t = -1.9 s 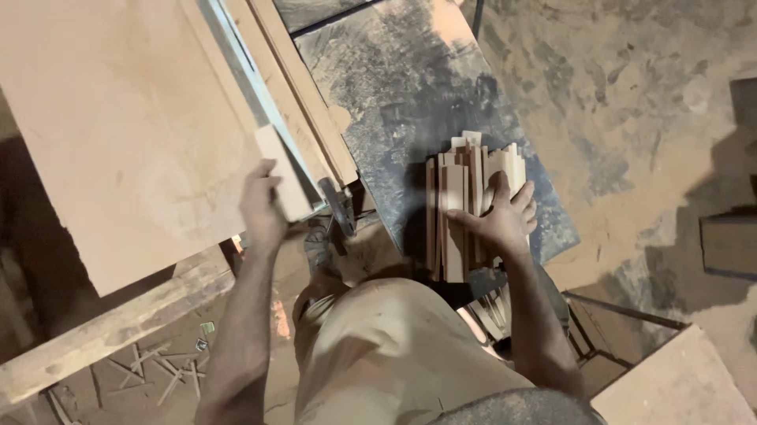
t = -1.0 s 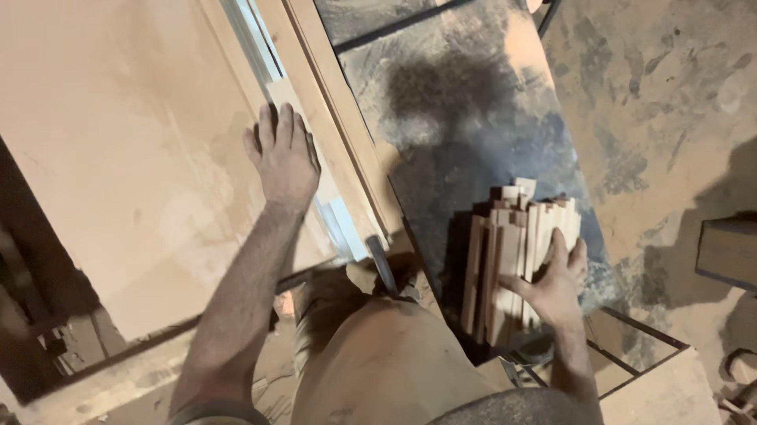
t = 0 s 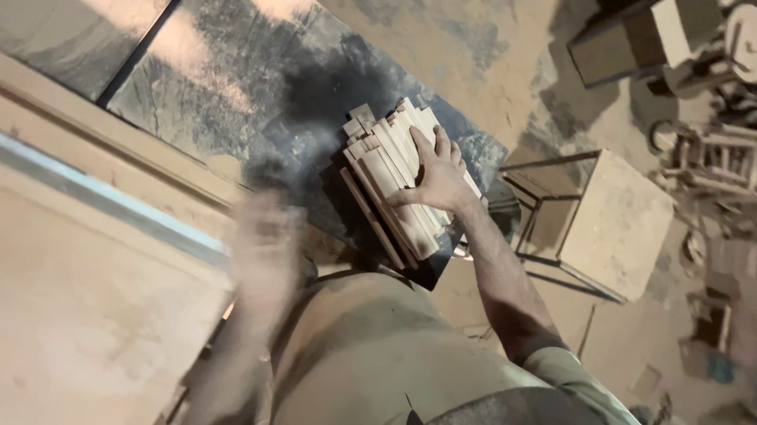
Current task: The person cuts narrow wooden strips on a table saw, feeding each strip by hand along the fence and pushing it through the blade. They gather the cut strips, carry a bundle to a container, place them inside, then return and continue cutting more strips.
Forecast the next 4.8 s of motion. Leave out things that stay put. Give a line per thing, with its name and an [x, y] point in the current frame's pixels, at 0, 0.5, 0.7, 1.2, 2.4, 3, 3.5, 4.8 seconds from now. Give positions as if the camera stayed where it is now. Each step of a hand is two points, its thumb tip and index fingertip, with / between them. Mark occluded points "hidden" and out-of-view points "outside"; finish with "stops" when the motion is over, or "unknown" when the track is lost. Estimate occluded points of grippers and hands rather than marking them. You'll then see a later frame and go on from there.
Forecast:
pale wooden strip: [371, 218] [332, 215] [226, 233] [191, 218] hidden outside stops
pale wooden strip: hidden hidden hidden hidden hidden [372, 218] [271, 243] outside
left hand: [281, 216]/[273, 207] [333, 226]/[319, 200] [228, 287]/[210, 249] [189, 225]/[166, 206] unknown
right hand: [390, 206]/[416, 127] [384, 189]/[414, 118] [387, 186]/[410, 112] [393, 179]/[417, 107] [412, 199]/[435, 127] [390, 188]/[419, 117] [389, 173]/[417, 103] [407, 180]/[433, 111]

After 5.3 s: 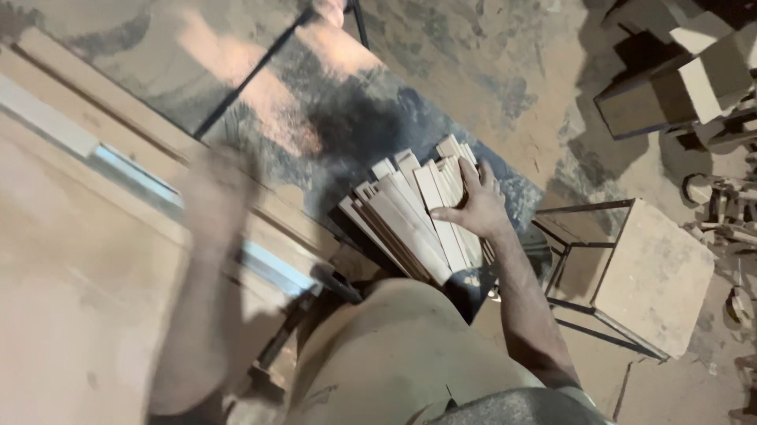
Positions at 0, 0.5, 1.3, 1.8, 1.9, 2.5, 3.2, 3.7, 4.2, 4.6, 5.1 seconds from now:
pale wooden strip: hidden [380, 239] [394, 224] [394, 229] [394, 231] [264, 275] [205, 223] [50, 127] stops
pale wooden strip: hidden hidden hidden hidden hidden hidden hidden hidden [387, 222] [357, 218] [249, 265]
left hand: [223, 161]/[204, 148] [382, 240]/[354, 216] [395, 223]/[384, 218] [392, 225]/[380, 211] [393, 225]/[384, 210] [262, 270]/[229, 258] [233, 224]/[201, 210] [85, 127]/[60, 118] [360, 205]/[366, 207] [347, 211]/[346, 212] [237, 272]/[235, 261]
right hand: [433, 218]/[465, 159] [427, 217]/[456, 150] [411, 241]/[431, 165] [410, 242]/[434, 167] [410, 240]/[433, 166] [405, 238]/[430, 161] [420, 249]/[442, 174] [420, 256]/[443, 180] [403, 243]/[430, 173] [391, 237]/[421, 166] [392, 233]/[418, 160]

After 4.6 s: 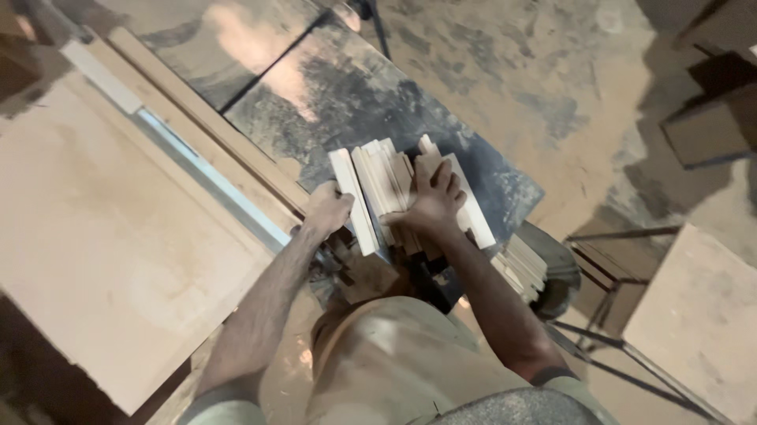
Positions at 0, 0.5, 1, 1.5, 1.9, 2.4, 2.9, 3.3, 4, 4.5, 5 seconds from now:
pale wooden strip: [354, 201] [243, 222] [262, 217] [196, 161] [98, 84] [91, 81] [82, 77] [82, 77] hidden hidden hidden
pale wooden strip: hidden hidden [361, 203] [361, 203] [361, 203] [358, 193] [297, 184] [249, 228] [230, 195] [137, 110] [110, 92]
left hand: [346, 194]/[347, 197] [237, 231]/[236, 221] [281, 235]/[254, 208] [223, 188]/[196, 158] [137, 100]/[118, 88] [372, 212]/[355, 171] [303, 199]/[258, 167] [253, 238]/[249, 230] [255, 205]/[238, 191] [146, 101]/[123, 88] [349, 171]/[335, 170]
right hand: [383, 222]/[420, 158] [385, 218]/[418, 153] [397, 224]/[425, 157] [406, 232]/[437, 167] [401, 232]/[438, 169] [381, 219]/[426, 158] [380, 213]/[419, 152] [385, 210]/[421, 149] [413, 220]/[445, 155] [406, 226]/[444, 161] [394, 218]/[437, 155]

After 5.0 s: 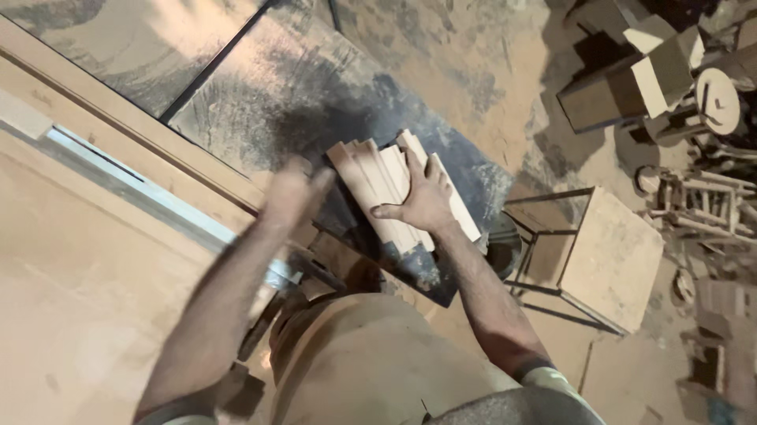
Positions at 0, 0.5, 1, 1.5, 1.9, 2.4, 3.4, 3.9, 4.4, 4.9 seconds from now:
pale wooden strip: [357, 195] [347, 196] [216, 249] [239, 241] [153, 191] outside [54, 123] stops
pale wooden strip: hidden hidden hidden hidden hidden hidden [364, 199] [350, 197] [240, 278] [256, 246]
left hand: [321, 172]/[301, 170] [336, 181]/[326, 181] [204, 240]/[201, 242] [237, 235]/[214, 223] [174, 197]/[149, 180] outside [360, 192]/[338, 182] [337, 196]/[330, 198] [219, 266]/[210, 265] [243, 236]/[228, 229]
right hand: [376, 217]/[410, 148] [375, 214]/[407, 149] [372, 205]/[398, 142] [382, 210]/[409, 142] [398, 214]/[425, 149] [393, 217]/[422, 154] [377, 221]/[395, 157] [369, 217]/[390, 149] [373, 212]/[392, 145] [381, 211]/[401, 145]

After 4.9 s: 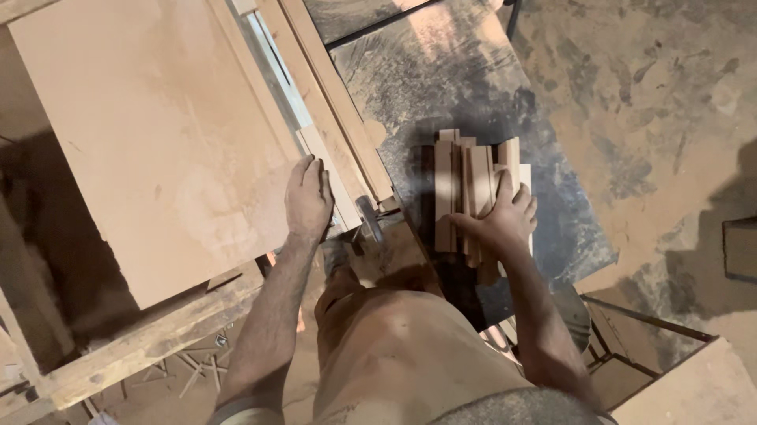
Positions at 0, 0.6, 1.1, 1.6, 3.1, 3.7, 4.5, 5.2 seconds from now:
pale wooden strip: [330, 178] [309, 163] [325, 170] [315, 151] outside outside hidden hidden
pale wooden strip: [444, 196] [444, 196] [444, 196] [444, 196] [436, 191] [287, 178] [320, 159] outside
left hand: [326, 173]/[319, 161] [327, 176]/[308, 169] [323, 182]/[313, 159] [328, 192]/[306, 143] [440, 180]/[427, 174] [288, 174]/[280, 165] [332, 184]/[313, 144] outside
right hand: [453, 221]/[508, 171] [452, 218]/[509, 170] [449, 218]/[503, 170] [454, 227]/[507, 179] [445, 205]/[497, 167] [441, 205]/[493, 163] [453, 215]/[508, 169] [456, 221]/[508, 180]

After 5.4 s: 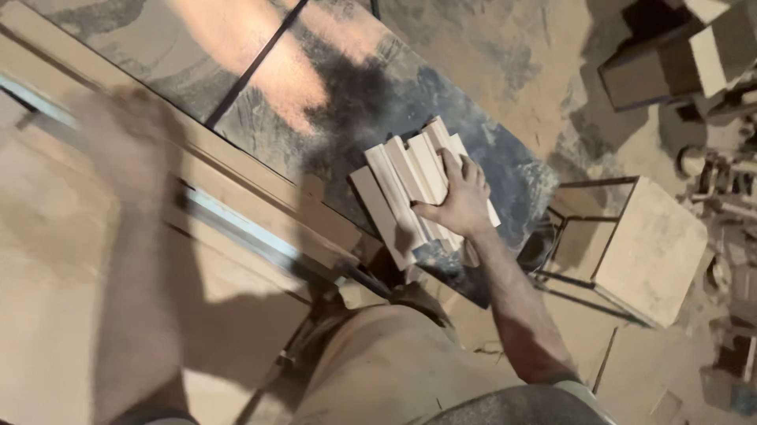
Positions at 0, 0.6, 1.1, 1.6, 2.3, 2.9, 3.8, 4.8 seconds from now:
pale wooden strip: [380, 218] [381, 214] [347, 226] [265, 251] [268, 228] [138, 154] [23, 92] [23, 92]
pale wooden strip: hidden [396, 196] [396, 196] [396, 196] [396, 196] [396, 196] [389, 190] [414, 205]
left hand: [148, 100]/[140, 99] [381, 203]/[351, 177] [322, 224]/[319, 206] [267, 241]/[261, 226] [277, 225]/[247, 211] [131, 138]/[95, 123] [382, 175]/[350, 152] [366, 183]/[352, 170]
right hand: [416, 210]/[445, 151] [398, 198]/[425, 136] [396, 196]/[423, 129] [399, 186]/[424, 123] [418, 195]/[442, 129] [428, 203]/[456, 141] [395, 184]/[416, 135] [393, 186]/[419, 114]

